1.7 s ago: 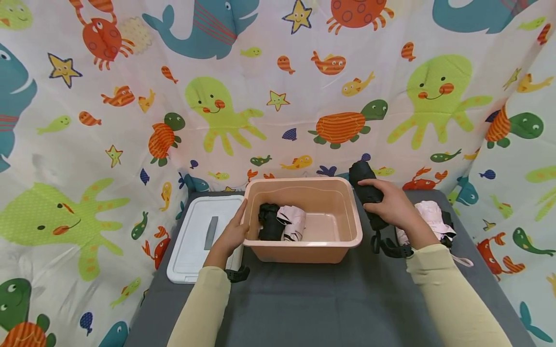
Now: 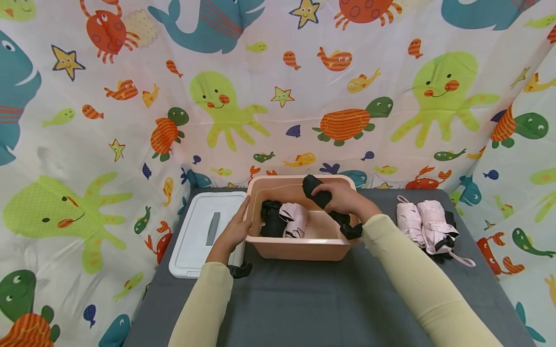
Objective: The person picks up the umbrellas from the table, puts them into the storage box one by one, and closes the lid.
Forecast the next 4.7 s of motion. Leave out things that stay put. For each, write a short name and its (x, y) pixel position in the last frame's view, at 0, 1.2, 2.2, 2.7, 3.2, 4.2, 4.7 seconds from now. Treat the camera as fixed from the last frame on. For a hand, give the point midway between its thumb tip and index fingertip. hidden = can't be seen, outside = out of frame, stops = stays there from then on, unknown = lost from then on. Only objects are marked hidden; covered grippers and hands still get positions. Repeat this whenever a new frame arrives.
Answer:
black folded umbrella: (324, 199) (319, 214) (312, 223) stops
right hand: (320, 201) (317, 215) (309, 211) (314, 211) (318, 209) (334, 205) (348, 204)

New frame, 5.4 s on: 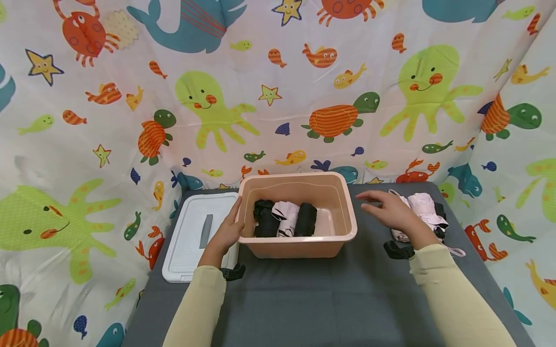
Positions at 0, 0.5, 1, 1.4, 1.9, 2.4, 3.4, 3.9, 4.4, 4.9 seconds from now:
right hand: (360, 202) (374, 202) (385, 203) (393, 206) (405, 210) (413, 213) (415, 217) (415, 217) (419, 214) (413, 208)

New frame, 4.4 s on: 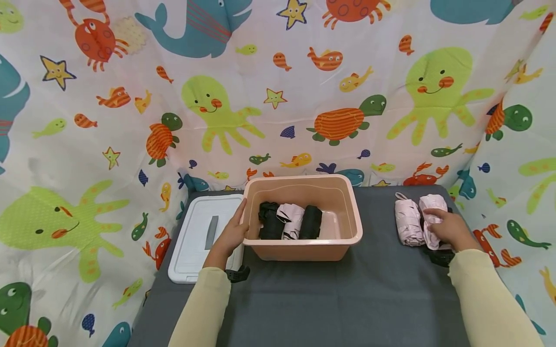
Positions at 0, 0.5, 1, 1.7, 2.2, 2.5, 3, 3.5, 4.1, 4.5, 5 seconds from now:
pink folded umbrella with black trim: (436, 221) (431, 216) (423, 213) (408, 206) (395, 204) (387, 201) (376, 196) (360, 193) (340, 194) (328, 197) (322, 203)
right hand: (426, 219) (420, 212) (414, 209) (399, 202) (388, 200) (381, 198) (370, 195) (356, 191) (336, 192) (324, 196) (317, 203)

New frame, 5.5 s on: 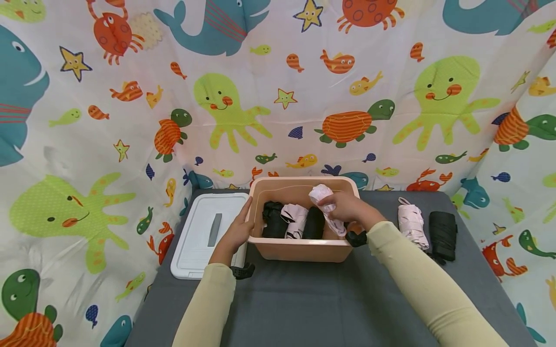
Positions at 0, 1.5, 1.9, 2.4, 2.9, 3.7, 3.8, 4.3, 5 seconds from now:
pink folded umbrella with black trim: (328, 209) (329, 220) (331, 224) stops
right hand: (325, 211) (326, 217) (328, 210) (331, 203) (340, 199) (361, 196) (363, 197) (375, 201) (393, 210)

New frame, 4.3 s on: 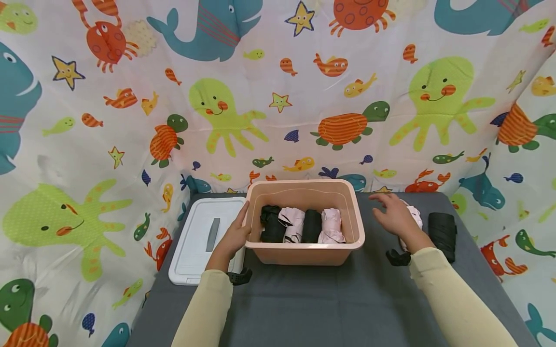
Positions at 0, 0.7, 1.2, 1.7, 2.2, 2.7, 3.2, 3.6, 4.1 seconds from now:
right hand: (372, 203) (390, 211) (397, 218) (398, 221) (397, 223) (398, 226) (399, 226) (397, 222) (391, 215)

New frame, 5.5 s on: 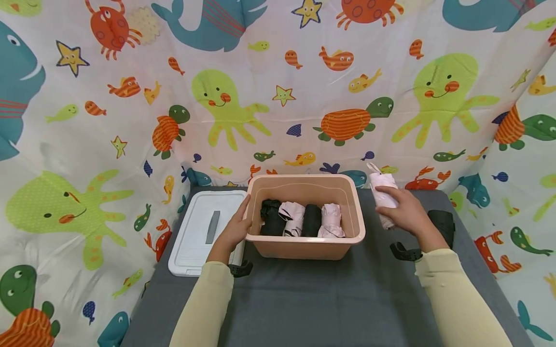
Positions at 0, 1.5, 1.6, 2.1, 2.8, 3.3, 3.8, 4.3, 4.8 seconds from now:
pink rolled umbrella with loop strap: (387, 200) (352, 202) (349, 203) (338, 207) (333, 206) (331, 207) (328, 210) (325, 212) (320, 217)
right hand: (377, 198) (346, 202) (343, 204) (333, 207) (326, 203) (322, 203) (320, 205) stops

